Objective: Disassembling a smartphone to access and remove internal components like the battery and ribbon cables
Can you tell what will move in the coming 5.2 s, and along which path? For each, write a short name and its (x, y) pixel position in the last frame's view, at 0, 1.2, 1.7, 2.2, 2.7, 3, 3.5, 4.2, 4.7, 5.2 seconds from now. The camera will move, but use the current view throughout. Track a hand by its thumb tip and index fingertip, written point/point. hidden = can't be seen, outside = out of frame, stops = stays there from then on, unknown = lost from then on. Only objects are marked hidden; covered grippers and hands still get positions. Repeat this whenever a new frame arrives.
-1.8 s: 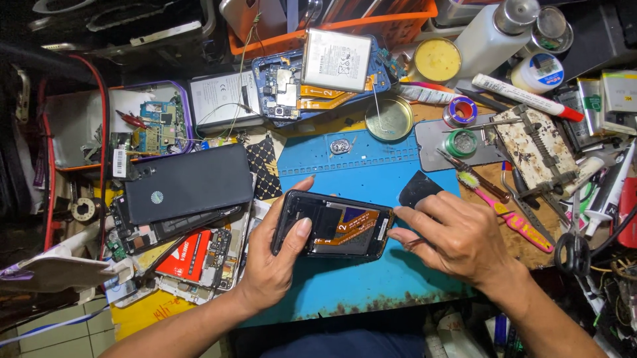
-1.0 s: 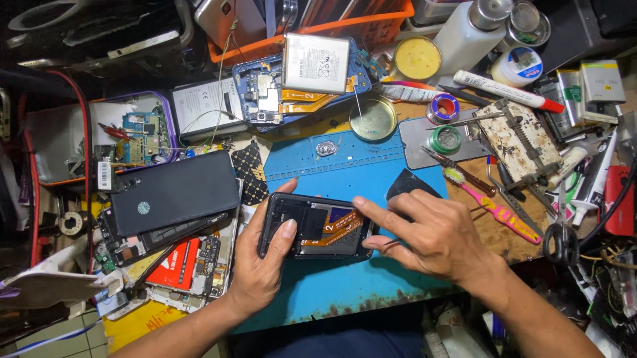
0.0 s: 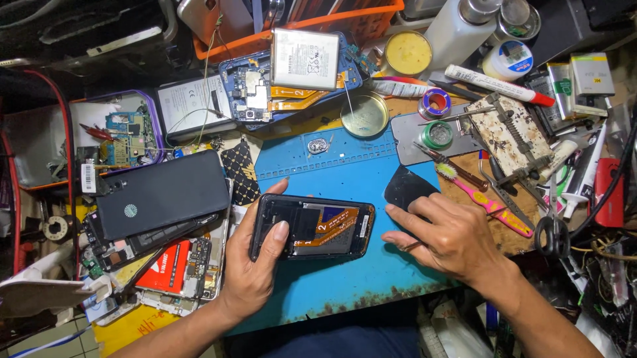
black smartphone frame with orange ribbon cables: (314, 228) (314, 227) (313, 227) (314, 232) (312, 230) (308, 242) (300, 244) (314, 254) stops
thin blue-handled pry tool: (414, 245) hidden (410, 249) (421, 227) (407, 235) hidden hidden hidden (345, 214) (352, 213)
left hand: (281, 224)/(284, 185) (280, 223)/(285, 184) (279, 224)/(284, 185) (283, 230)/(286, 190) (280, 226)/(287, 188) (288, 231)/(300, 194) (286, 234)/(300, 197) (294, 229)/(313, 201) (295, 224)/(313, 200) (298, 224)/(316, 208)
right hand: (384, 235)/(388, 209) (381, 229)/(370, 202) (393, 235)/(388, 228) (399, 222)/(390, 204) (385, 226)/(370, 204) (337, 226)/(314, 206) (318, 217)/(294, 200) (336, 214)/(304, 204) (321, 211)/(300, 199) (319, 211)/(303, 198)

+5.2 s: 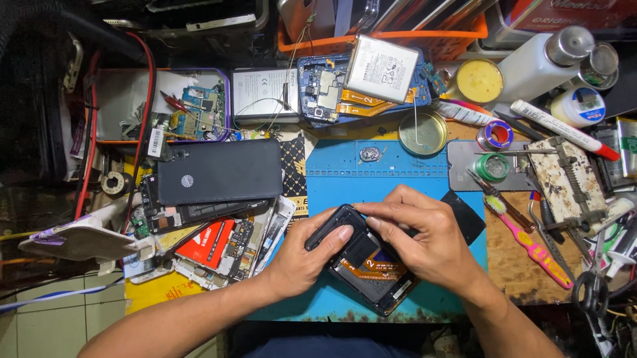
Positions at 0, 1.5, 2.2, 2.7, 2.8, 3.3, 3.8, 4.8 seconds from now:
left hand: (349, 229)/(365, 216) (350, 228)/(366, 219) (348, 226)/(364, 227) (348, 228)/(363, 211) (348, 227)/(363, 211) (348, 225)/(363, 203) (347, 226)/(362, 207) (348, 228)/(364, 215)

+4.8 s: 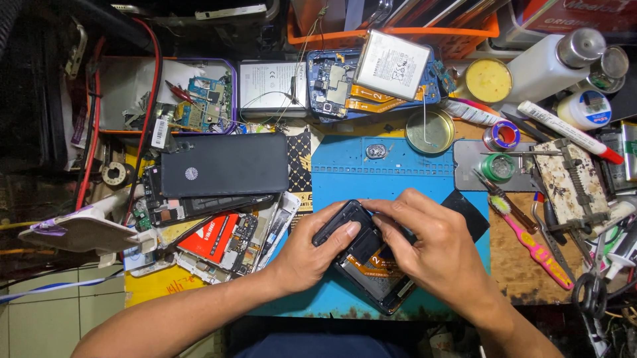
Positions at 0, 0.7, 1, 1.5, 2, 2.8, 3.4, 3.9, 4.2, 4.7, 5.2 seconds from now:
black smartphone frame with orange ribbon cables: (364, 257) (366, 256) (365, 257) (365, 258) (363, 259) (359, 269) stops
thin blue-handled pry tool: (404, 231) (402, 225) (410, 226) (424, 228) (407, 234) (420, 238) (417, 240) (409, 240) hidden hidden hidden
left hand: (356, 225)/(371, 213) (357, 229)/(367, 226) (357, 227)/(371, 209) (355, 224)/(369, 203) (355, 223)/(362, 215) (357, 227)/(374, 203) (364, 234)/(376, 213) (362, 231)/(373, 212) stops
right hand: (378, 220)/(362, 202) (370, 214)/(360, 200) (376, 217)/(363, 202) (390, 211)/(378, 199) (378, 218)/(364, 202) (386, 225)/(375, 209) (380, 230)/(372, 214) (374, 229)/(375, 218) (375, 225)/(373, 221) (375, 227)/(369, 216) (376, 223)/(368, 215)

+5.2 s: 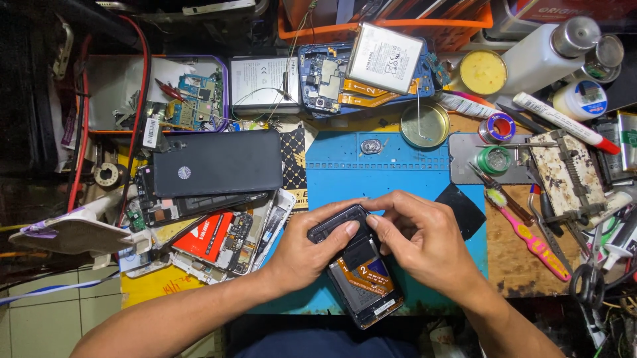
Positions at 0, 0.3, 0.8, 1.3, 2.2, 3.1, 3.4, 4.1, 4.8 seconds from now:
right hand: (370, 219)/(362, 211) (366, 223)/(364, 211) (367, 219)/(363, 215) (364, 223)/(365, 214) (371, 225)/(367, 217) (380, 216)/(375, 201) (370, 220)/(364, 198) (387, 223)/(382, 211) (377, 224)/(369, 212)

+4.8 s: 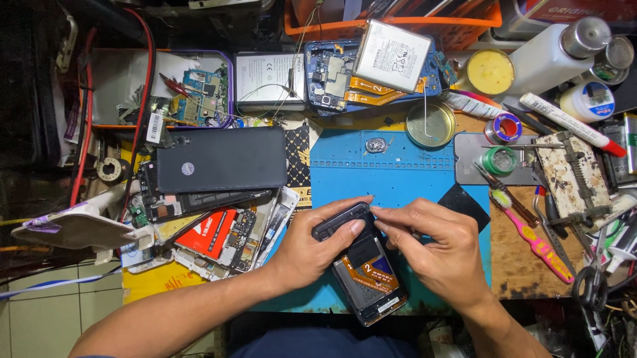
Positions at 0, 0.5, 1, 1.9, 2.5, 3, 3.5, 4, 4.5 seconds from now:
thin blue-handled pry tool: (421, 238) (417, 237) (425, 239) (425, 238) (439, 244) (415, 231) (417, 236) (418, 241) (403, 210)
right hand: (382, 223)/(374, 211) (377, 225)/(371, 200) (385, 222)/(377, 211) (386, 221)/(378, 210) (398, 227)/(390, 213) (379, 220)/(372, 211) (377, 218)/(368, 200) (385, 220)/(376, 206) (374, 205)/(371, 213)

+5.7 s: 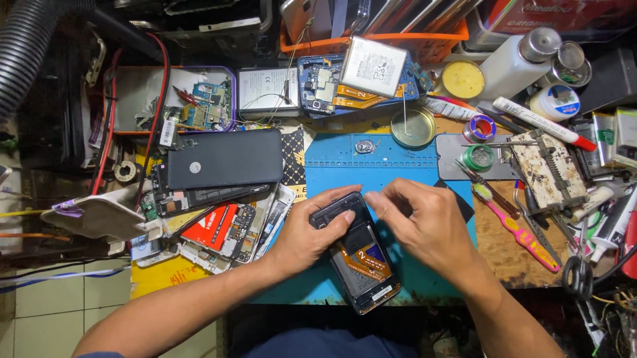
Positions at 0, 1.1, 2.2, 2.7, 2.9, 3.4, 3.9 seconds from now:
black smartphone frame with orange ribbon cables: (355, 253) (436, 188) (305, 257) (292, 260) (292, 260) (295, 259) (282, 263)
thin blue-handled pry tool: (403, 207) (470, 238) (461, 198) (476, 208) stops
black plastic card: (458, 200) hidden (475, 198) (482, 213) stops
left hand: (351, 212)/(359, 186) (345, 201)/(340, 149) (303, 248)/(323, 213) (292, 251)/(311, 221) (293, 250)/(313, 221) (295, 249)/(314, 221) (276, 253)/(297, 224)
right hand: (372, 194)/(384, 210) (430, 238)/(455, 173) (466, 219)/(469, 200) (332, 234)/(332, 179) (354, 271)/(351, 200) (388, 261)/(397, 197) (420, 293)/(471, 243)

